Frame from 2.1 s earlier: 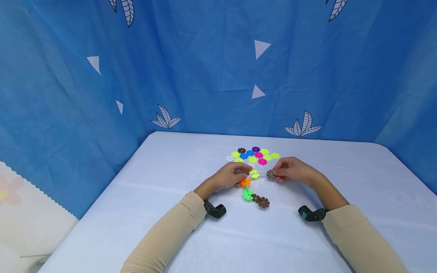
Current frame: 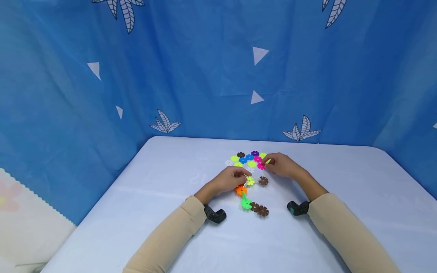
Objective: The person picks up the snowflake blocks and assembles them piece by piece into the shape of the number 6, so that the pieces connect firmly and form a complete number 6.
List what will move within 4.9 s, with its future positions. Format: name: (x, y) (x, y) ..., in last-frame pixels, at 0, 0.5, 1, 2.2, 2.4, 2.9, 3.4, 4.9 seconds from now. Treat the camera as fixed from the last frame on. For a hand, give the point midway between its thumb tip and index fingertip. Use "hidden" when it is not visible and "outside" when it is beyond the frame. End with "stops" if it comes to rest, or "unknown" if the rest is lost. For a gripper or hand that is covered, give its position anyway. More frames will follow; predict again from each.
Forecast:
multicolored snowflake block chain: (242, 191) (242, 191) (242, 191) (243, 196) (242, 197) (244, 199) stops
brown snowflake block: (264, 181) (263, 181) (262, 179) (254, 178) (254, 179) stops
pink snowflake block: (262, 166) (262, 166) (268, 169) (262, 178) stops
right hand: (264, 167) (264, 168) (271, 170) (267, 183) (266, 183) (266, 184) (264, 184) (276, 166)

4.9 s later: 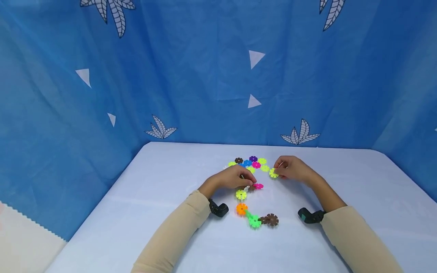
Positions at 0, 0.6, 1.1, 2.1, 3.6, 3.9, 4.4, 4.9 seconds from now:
yellow snowflake block: (274, 173) (264, 183) (261, 184) stops
yellow snowflake block: (265, 168) (265, 168) (265, 168) (265, 168) (268, 186) stops
right hand: (275, 172) (265, 182) (263, 184) (270, 172) (271, 189) stops

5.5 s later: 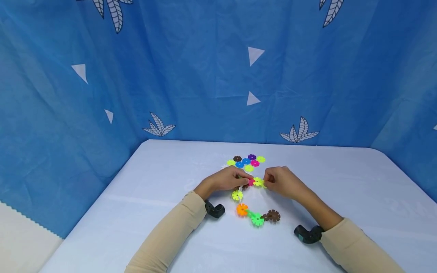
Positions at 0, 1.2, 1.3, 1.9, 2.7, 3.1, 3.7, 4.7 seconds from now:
yellow snowflake block: (261, 159) (268, 168) (269, 169) (277, 182) (271, 184) (268, 184) (267, 186) (268, 188)
right hand: (265, 187) (270, 169) (272, 170) (277, 182) (271, 184) stops

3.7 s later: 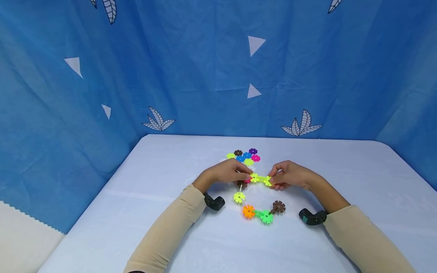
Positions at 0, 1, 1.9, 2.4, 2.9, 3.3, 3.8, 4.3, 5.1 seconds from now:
multicolored snowflake block chain: (249, 212) (245, 210) (247, 218) (248, 220) (249, 221) (249, 221) (252, 218) stops
brown snowflake block: (242, 184) (241, 182) (237, 190) (235, 192) (235, 193) stops
pink snowflake block: (248, 180) (247, 180) (243, 185) (241, 188) (240, 188) (238, 187) stops
yellow snowflake block: (254, 178) (254, 178) (250, 182) (247, 184) (246, 185) (244, 184) (242, 182) stops
yellow snowflake block: (261, 179) (261, 180) (257, 183) (254, 184) (253, 184) (250, 183) (247, 180) stops
yellow snowflake block: (268, 180) (269, 183) (264, 185) (261, 185) (261, 185) (257, 183) (254, 179) stops
pink snowflake block: (255, 158) (255, 158) (255, 158) (256, 158) (263, 164) (265, 168) (264, 180) (259, 179) (258, 179)
left hand: (252, 177) (250, 175) (247, 180) (243, 181) (253, 182) (248, 181) (245, 180) stops
right hand: (269, 182) (270, 180) (270, 173) (254, 162) (263, 167) (266, 170) (267, 180) (262, 181) (259, 184)

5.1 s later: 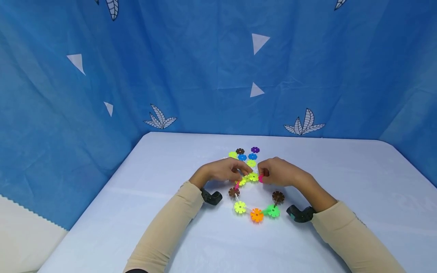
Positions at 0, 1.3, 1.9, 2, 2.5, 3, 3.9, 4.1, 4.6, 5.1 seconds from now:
multicolored snowflake block chain: (257, 215) (261, 218) (266, 216) stops
brown snowflake block: (234, 193) (236, 196) (238, 199) (237, 199) (236, 201) stops
pink snowflake block: (237, 187) (238, 190) (238, 191) (238, 193) (237, 194) stops
yellow snowflake block: (242, 181) (241, 183) (240, 185) (239, 185) (238, 186) stops
yellow snowflake block: (248, 178) (247, 180) (244, 180) (244, 181) (243, 182) stops
white snowflake block: hidden hidden hidden hidden (261, 172) (264, 174) (263, 178) (262, 179) stops
right hand: (262, 183) (259, 182) (259, 175) (258, 173) (260, 177) (266, 175) (263, 177) (263, 179) stops

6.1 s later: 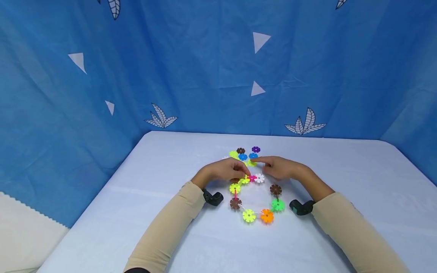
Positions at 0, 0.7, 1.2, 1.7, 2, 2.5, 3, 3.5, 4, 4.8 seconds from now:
yellow snowflake block: (251, 163) (263, 170) (268, 174) (266, 177) (262, 179) stops
left hand: (247, 178) (250, 175) (259, 177) (252, 175) (251, 175) (252, 175) (252, 175) (252, 176) (253, 175) (258, 179)
right hand: (257, 168) (265, 173) (270, 175) (269, 179) (265, 182) (264, 182) (263, 182) (261, 182) (271, 185) (268, 184)

